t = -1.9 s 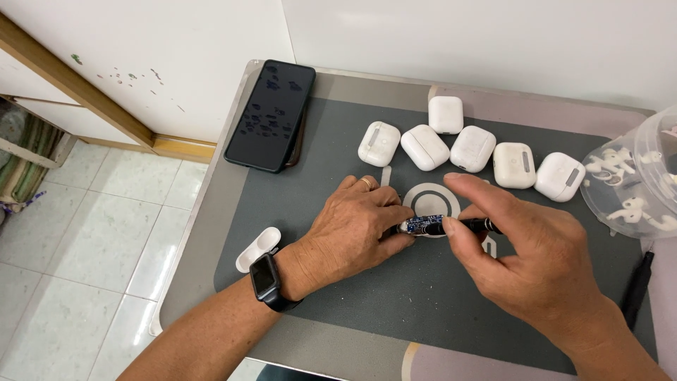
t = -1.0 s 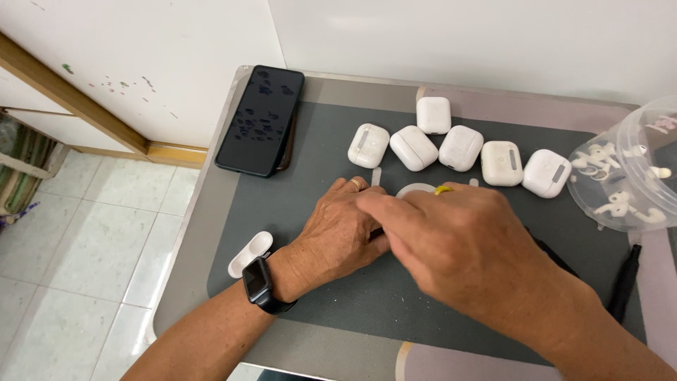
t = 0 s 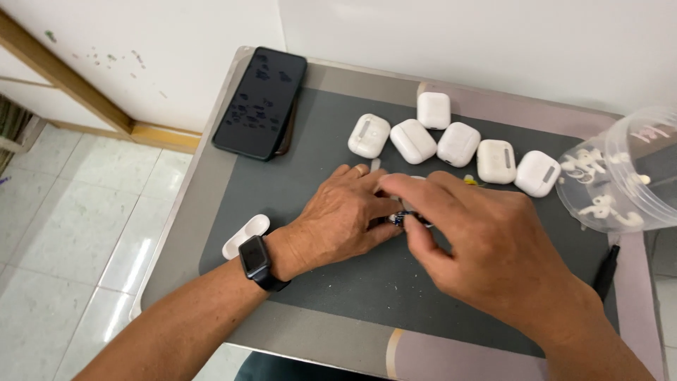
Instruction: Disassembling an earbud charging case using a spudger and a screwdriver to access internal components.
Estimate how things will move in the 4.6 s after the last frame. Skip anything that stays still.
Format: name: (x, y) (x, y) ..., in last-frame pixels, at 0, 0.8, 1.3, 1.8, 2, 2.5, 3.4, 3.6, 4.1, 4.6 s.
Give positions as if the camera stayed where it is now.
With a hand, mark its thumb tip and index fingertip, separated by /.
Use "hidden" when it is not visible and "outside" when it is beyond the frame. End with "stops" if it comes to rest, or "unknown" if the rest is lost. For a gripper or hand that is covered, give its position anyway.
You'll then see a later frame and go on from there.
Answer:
black precision screwdriver: hidden (422, 221) (437, 219) (427, 224) (428, 222) (437, 222) stops
left hand: (400, 221)/(382, 221) (398, 230)/(400, 221) (399, 226)/(397, 218) (403, 226)/(388, 224) (406, 227)/(390, 225) (405, 228)/(397, 223) (406, 228)/(397, 222) (404, 228)/(394, 218) (387, 241)/(390, 186) (405, 229)/(390, 222)
right hand: (422, 211)/(386, 183) (422, 231)/(388, 193) (409, 206)/(412, 190) (430, 217)/(400, 194) (429, 209)/(401, 194) (416, 218)/(404, 191) (420, 208)/(418, 193) (437, 220)/(403, 181) (423, 210)/(414, 199) (428, 209)/(412, 193)

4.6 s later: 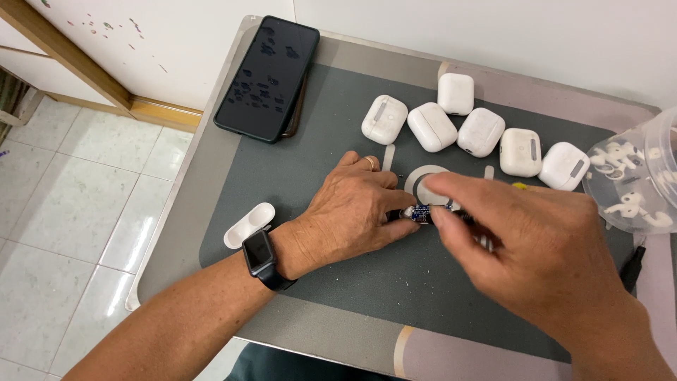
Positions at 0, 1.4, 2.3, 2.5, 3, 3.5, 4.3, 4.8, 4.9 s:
black precision screwdriver: (465, 218) (455, 220) (454, 220) (482, 212) (475, 217) (472, 215) (448, 224) (463, 220) (439, 226)
left hand: (418, 222)/(403, 214) (422, 219)/(418, 208) (419, 222)/(424, 206) (421, 222)/(427, 202) (422, 221)/(426, 201) (422, 221)/(422, 206) (420, 221)/(402, 214) (421, 222)/(431, 203) (425, 220)/(411, 210)
right hand: (450, 204)/(434, 185) (455, 218)/(427, 187) (449, 223)/(420, 184) (443, 209)/(452, 160) (444, 218)/(448, 158) (434, 199)/(457, 202) (442, 228)/(415, 191) (450, 218)/(428, 183) (450, 238)/(409, 201)

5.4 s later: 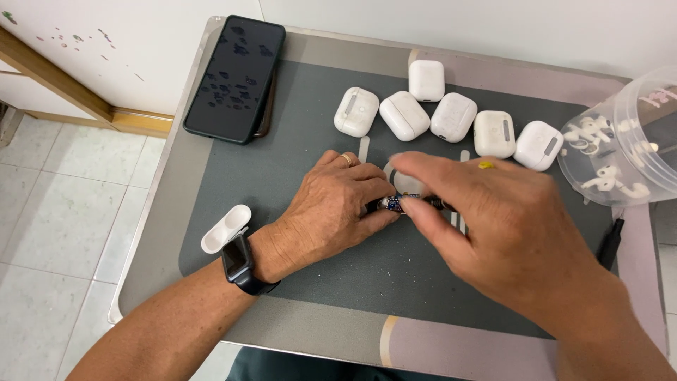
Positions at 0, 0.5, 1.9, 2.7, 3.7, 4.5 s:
black precision screwdriver: (436, 202) (414, 208) (435, 199) (432, 202) (500, 210) (500, 210)
left hand: (399, 212)/(394, 196) (399, 209)/(392, 195) (394, 210)/(401, 193) (393, 213)/(402, 193) (397, 195)/(392, 196) (377, 159)/(368, 171)
right hand: (409, 198)/(401, 168) (398, 206)/(388, 170) (413, 188)/(409, 164) (430, 193)/(397, 160) (428, 208)/(409, 167) (404, 220)/(413, 207)

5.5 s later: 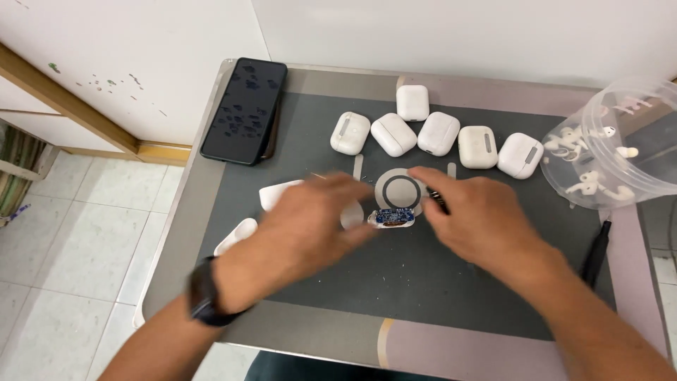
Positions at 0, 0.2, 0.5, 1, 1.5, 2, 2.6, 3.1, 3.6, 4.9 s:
earbud case inner assembly with circuit board: (392, 218) (394, 217) (395, 218) (398, 224) (411, 225) (414, 207) (403, 220) (402, 216) (405, 210) (397, 201)
left hand: (373, 230)/(371, 195) (388, 229)/(381, 220) (391, 228)/(397, 207) (387, 230)/(398, 211) (381, 219)/(398, 204) (410, 220)/(411, 200) (394, 219)/(406, 201) (392, 214)/(401, 194) (386, 216)/(396, 189) (398, 221)/(405, 176)
right hand: (428, 201)/(412, 173) (431, 204)/(415, 176) (416, 251)/(411, 208) (417, 229)/(431, 238) (411, 232)/(414, 206) (431, 220)/(424, 199) (416, 231)/(411, 193) (416, 226)/(410, 191) (420, 221)/(415, 186) (412, 226)/(420, 173)

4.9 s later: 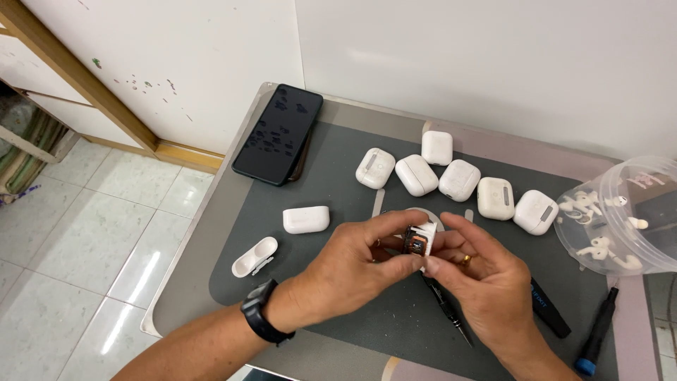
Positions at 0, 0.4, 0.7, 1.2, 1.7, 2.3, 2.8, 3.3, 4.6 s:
left hand: (420, 262)/(431, 219) (416, 255)/(430, 216) (408, 255)/(431, 219) (409, 249)/(420, 207) (411, 241)/(424, 233) (419, 248)/(435, 233) (415, 257)/(430, 236) (423, 257)/(430, 227) (429, 253)/(427, 236)
right hand: (429, 267)/(442, 216) (420, 273)/(440, 218) (420, 264)/(428, 227) (426, 264)/(437, 218) (432, 259)/(440, 214) (428, 262)/(442, 209) (423, 269)/(431, 215) (427, 263)/(437, 214) (423, 263)/(437, 216)

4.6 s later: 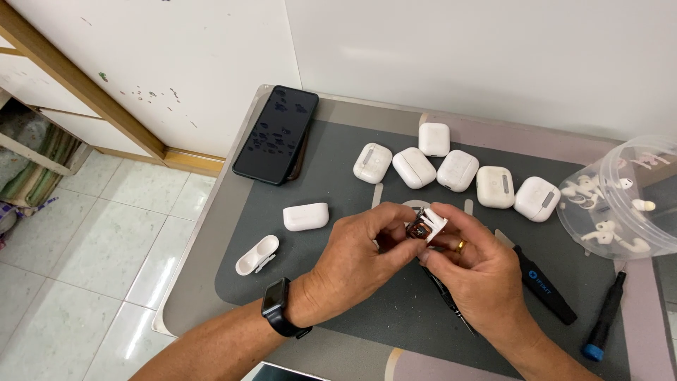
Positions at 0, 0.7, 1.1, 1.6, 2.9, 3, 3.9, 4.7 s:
black precision screwdriver: (445, 295) (445, 295) (445, 295) (445, 295) (445, 295) (445, 295) (436, 281) (492, 248)
earbud case inner assembly with circuit board: (426, 225) (417, 227) (418, 229) (425, 230) (421, 237) (420, 236) (400, 217) (396, 217)
left hand: (423, 243)/(420, 226) (408, 238)/(416, 218) (403, 241)/(418, 196) (409, 245)/(426, 214) (403, 248)/(435, 228) (406, 250)/(429, 228) (396, 242)/(405, 197) (406, 243)/(408, 191)
right hand: (420, 254)/(432, 207) (416, 254)/(426, 209) (415, 254)/(418, 210) (424, 252)/(432, 201) (427, 260)/(428, 205) (428, 261)/(431, 204) (427, 294)/(457, 292) (481, 242)/(471, 230)

